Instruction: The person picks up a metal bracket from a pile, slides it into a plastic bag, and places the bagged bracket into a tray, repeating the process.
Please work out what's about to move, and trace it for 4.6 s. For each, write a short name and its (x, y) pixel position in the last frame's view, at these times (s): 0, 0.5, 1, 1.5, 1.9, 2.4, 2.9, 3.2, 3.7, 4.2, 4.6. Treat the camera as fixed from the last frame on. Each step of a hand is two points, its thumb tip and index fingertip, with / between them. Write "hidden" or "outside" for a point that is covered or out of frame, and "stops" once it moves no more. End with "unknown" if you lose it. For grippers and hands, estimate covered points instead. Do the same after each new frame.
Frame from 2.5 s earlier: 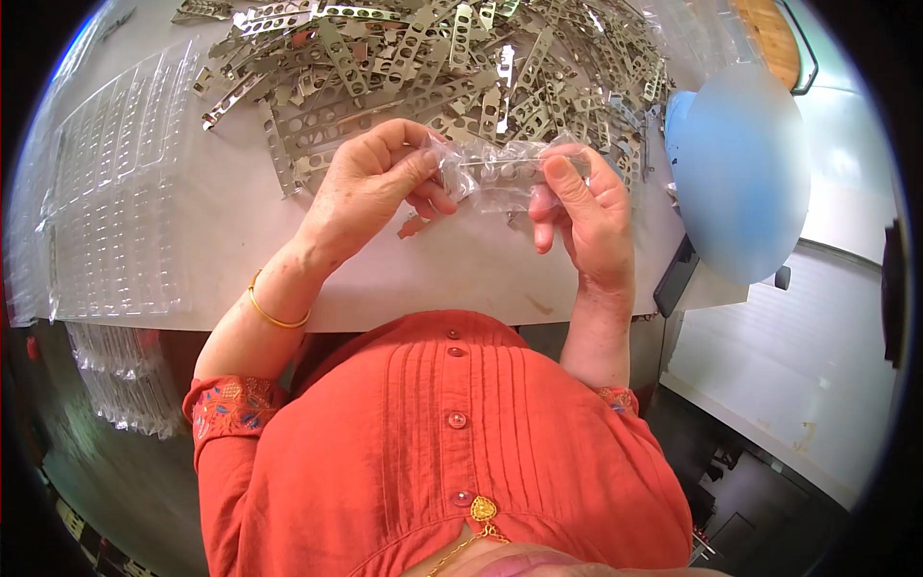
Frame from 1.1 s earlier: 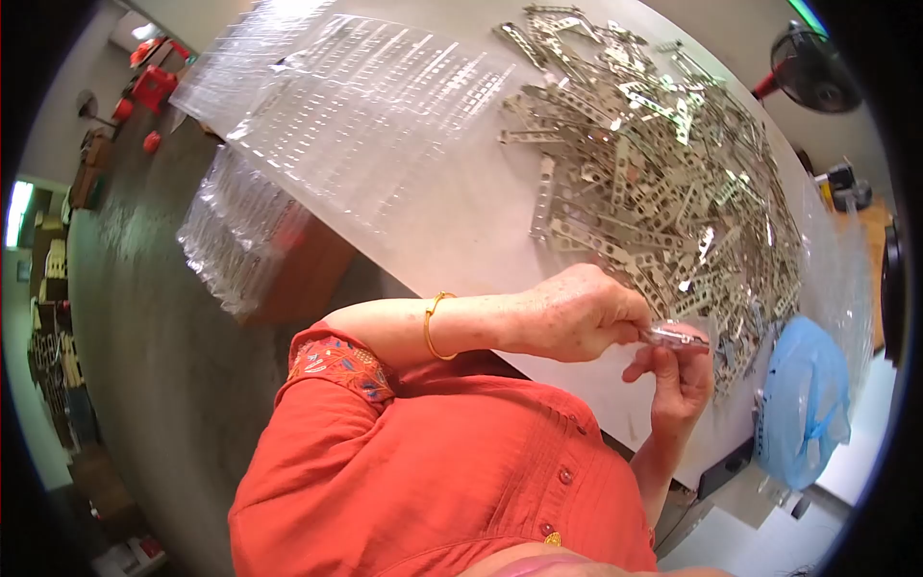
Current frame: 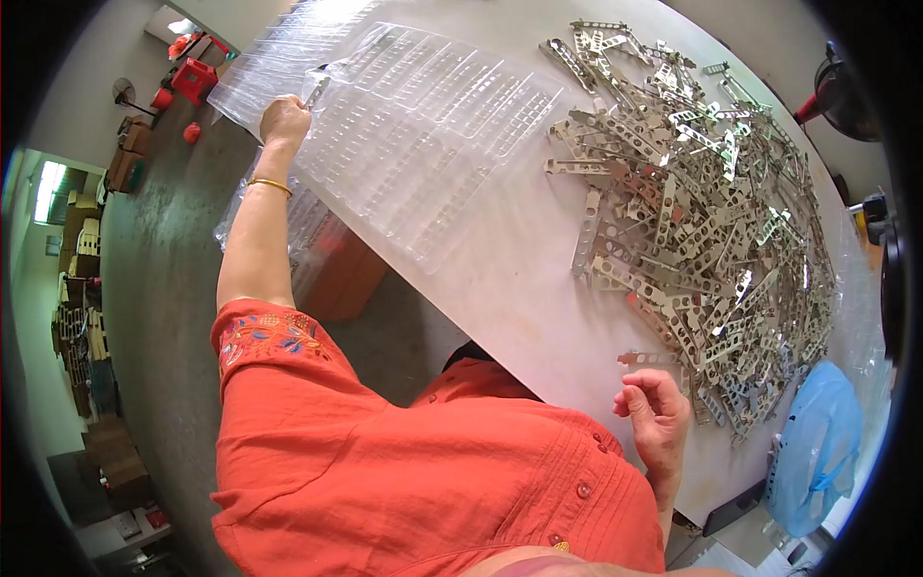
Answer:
metal bracket wrapped in clear bag: (316, 92) (365, 56) (424, 21) outside stops
perforated metal bracket: hidden hidden hidden hidden hidden hidden (691, 288) (714, 335) (718, 334) (713, 332) (709, 331)
left hand: (306, 108)/(300, 109) (310, 112)/(311, 110) (367, 90)/(363, 80) (631, 276)/(644, 273) (620, 156)/(624, 143) (639, 166)/(642, 158) (705, 255)/(706, 263) (714, 324)/(710, 333) (715, 324)/(708, 339) (711, 318)/(711, 332) (705, 320)/(709, 334)
right hand: (628, 388)/(629, 382) (620, 384)/(621, 378) (630, 396)/(632, 387) (637, 411)/(644, 405) (643, 415)/(648, 410) (647, 399)/(653, 392) (718, 336)/(718, 319) (733, 330)/(727, 301) (733, 332)/(738, 322) (723, 334)/(733, 307) (735, 332)/(731, 312)

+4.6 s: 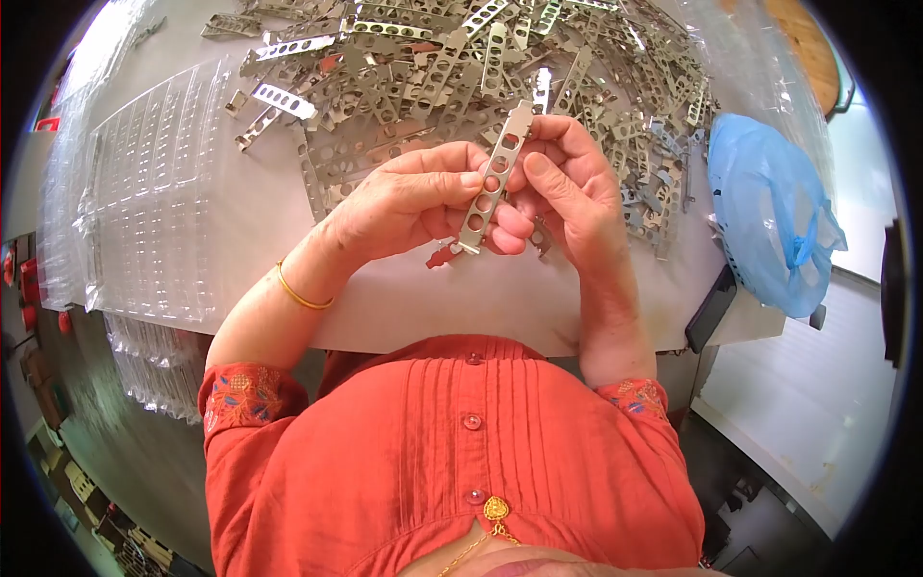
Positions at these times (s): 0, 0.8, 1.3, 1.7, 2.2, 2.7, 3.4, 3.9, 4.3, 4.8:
perforated metal bracket: (495, 177) (516, 172) (511, 165) (501, 166) (585, 172) (598, 169) (587, 169) (561, 177) (573, 179) (556, 169)
perforated metal bracket: (293, 49) (293, 49) (293, 49) (293, 49) (293, 49) (298, 44) (482, 126) (506, 176) (519, 191) (500, 169)
left hand: (472, 171)/(496, 181) (479, 195)/(475, 188) (478, 181)/(468, 176) (481, 188)/(489, 197) (458, 152)/(470, 139) (281, 62)/(289, 47) (470, 121)/(479, 125) (504, 166)/(494, 170) (512, 193)/(510, 188) (486, 155)/(492, 164)
right hand: (536, 155)/(520, 132) (531, 157)/(513, 125) (517, 175)/(497, 147) (506, 167)/(496, 139) (623, 139)/(562, 127) (618, 134)/(566, 151) (602, 132)/(555, 151) (525, 160)/(519, 150) (541, 159)/(520, 154) (532, 158)/(513, 153)

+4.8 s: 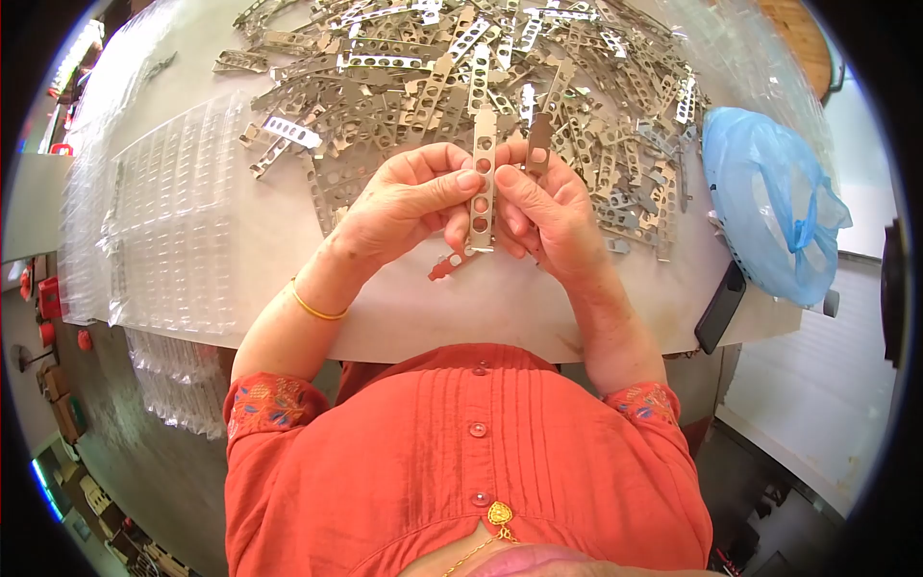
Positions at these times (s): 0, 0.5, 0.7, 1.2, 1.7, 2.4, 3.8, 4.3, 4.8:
perforated metal bracket: (534, 176) (522, 178) (519, 178) (518, 182) (524, 184) (528, 177) (505, 182) stops
left hand: (467, 169)/(476, 177) (464, 171)/(472, 177) (458, 170)/(468, 175) (457, 172)/(464, 177) (453, 170)/(462, 176) (453, 168)/(467, 176) (454, 172)/(453, 181) (469, 186)/(456, 177) (467, 174)/(464, 161)
right hand: (510, 167)/(494, 165) (507, 177)/(490, 157) (502, 188)/(485, 156) (501, 185)/(482, 156) (525, 158)/(491, 171) (531, 160)/(491, 139) (523, 159)/(494, 156) (519, 160)/(492, 159) (515, 163)/(502, 167)

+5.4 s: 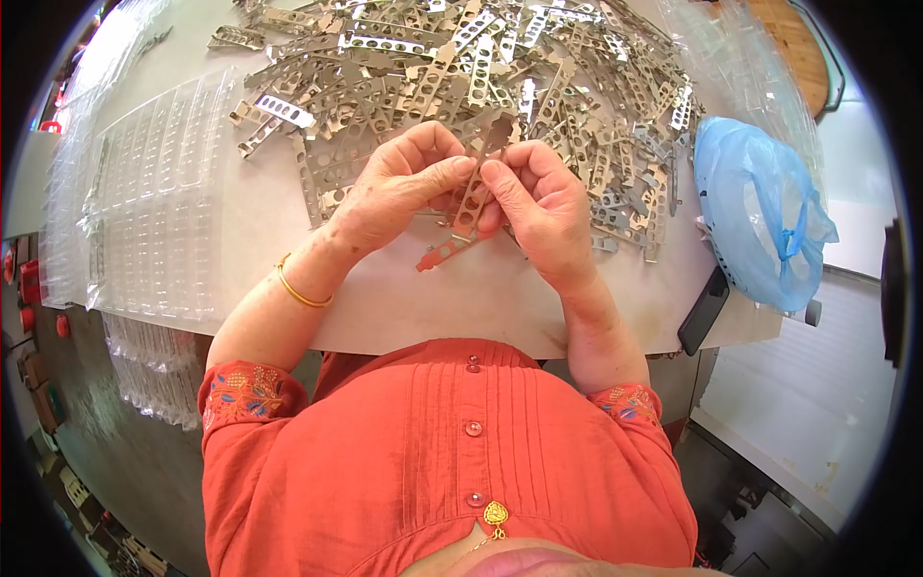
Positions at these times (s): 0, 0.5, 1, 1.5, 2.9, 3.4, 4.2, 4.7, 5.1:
perforated metal bracket: (482, 182) (480, 182) (473, 185) (473, 198) (455, 172) (468, 179) (464, 182) (460, 178) (439, 153)
perforated metal bracket: (473, 176) (475, 177) (469, 184) (469, 197) (452, 172) (465, 179) (461, 183) (458, 179) (437, 154)
small clear plastic bag: hidden hidden hidden hidden hidden hidden (786, 256) (581, 126) (572, 118)
left hand: (463, 162)/(460, 163) (467, 171)/(463, 171) (466, 180)/(462, 181) (466, 194)/(480, 188) (464, 167)/(470, 179) (474, 175)/(478, 193) (473, 176)/(479, 194) (462, 164)/(484, 180) (442, 139)/(465, 154)
right hand: (493, 167)/(493, 175) (487, 173)/(493, 183) (481, 184)/(501, 111) (487, 186)/(494, 126) (845, 238)/(842, 231) (783, 194)/(783, 212) (783, 282)/(783, 279) (609, 148)/(614, 157) (587, 146)/(598, 153)

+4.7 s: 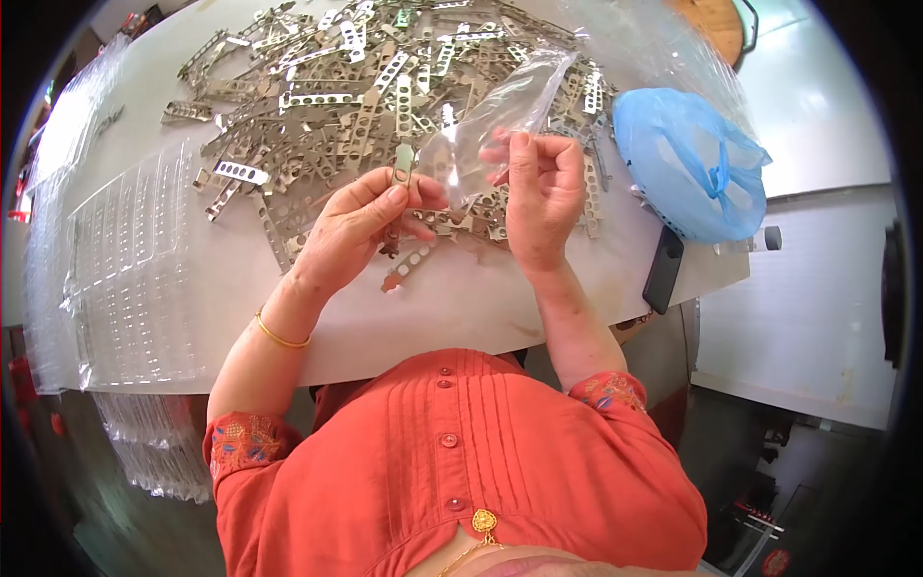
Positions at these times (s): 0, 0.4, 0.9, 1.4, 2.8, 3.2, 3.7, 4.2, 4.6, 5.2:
perforated metal bracket: (399, 198) (378, 181) (366, 175) (364, 176) (358, 168) (362, 161) (357, 165) (381, 189) (392, 198) (411, 187)
perforated metal bracket: (398, 199) (377, 182) (364, 177) (362, 177) (357, 169) (361, 163) (356, 166) (379, 189) (389, 198) (409, 187)
small clear plastic bag: (490, 130) (481, 126) (470, 131) (478, 155) (462, 139) (471, 138) (487, 132) (491, 128) (466, 139) (491, 128)
left hand: (398, 185)/(420, 195) (378, 169)/(400, 177) (368, 166)/(391, 171) (373, 168)/(391, 171) (361, 160)/(383, 155) (358, 161)/(384, 157) (354, 160)/(378, 156) (389, 180)/(401, 160) (403, 191)/(404, 177) (406, 202)/(409, 174)
right hand: (517, 141)/(524, 148) (500, 146)/(511, 148) (457, 167)/(472, 163) (535, 134)/(520, 135) (507, 115)/(494, 118) (457, 139)/(443, 139) (495, 117)/(478, 130) (507, 111)/(484, 129) (448, 147)/(440, 158) (437, 164)/(438, 168)

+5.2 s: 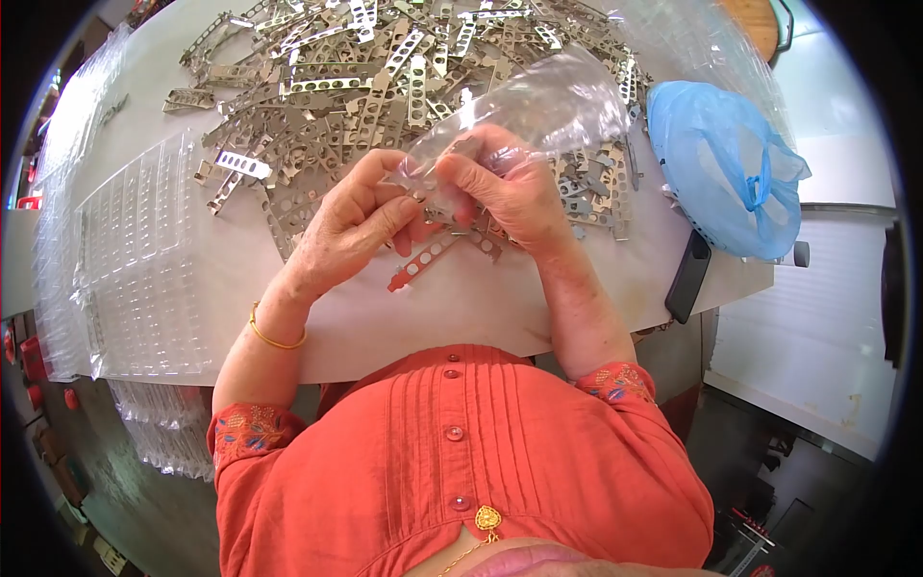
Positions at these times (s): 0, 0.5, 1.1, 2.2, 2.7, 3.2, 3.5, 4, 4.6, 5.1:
perforated metal bracket: (420, 188) (430, 174) (429, 171) (432, 177) (439, 180) (447, 174) (450, 174) (448, 176) (449, 155) (445, 150)
perforated metal bracket: (417, 188) (427, 174) (426, 171) (429, 177) (436, 180) (446, 173) (448, 173) (446, 174) (448, 152) (444, 147)
small clear plastic bag: (512, 123) (452, 137) (459, 158) (446, 175) (440, 191) (444, 188) (443, 189) (442, 194) (448, 169) (444, 161)
left hand: (414, 204)/(419, 170) (410, 198)/(412, 184) (411, 195)/(414, 149) (415, 204)/(422, 185) (423, 206)/(427, 199) (400, 183)/(412, 165) (383, 172)/(392, 164) (397, 187)/(401, 177) (390, 175)/(389, 167) (387, 170)/(384, 164)
right hand: (449, 163)/(450, 166) (423, 192)/(427, 194) (420, 209)/(422, 216) (426, 219)/(419, 203) (449, 169)/(438, 170) (460, 157)/(463, 170) (473, 146)/(469, 160) (464, 155)/(464, 169) (497, 126)/(485, 129) (500, 121)/(489, 128)

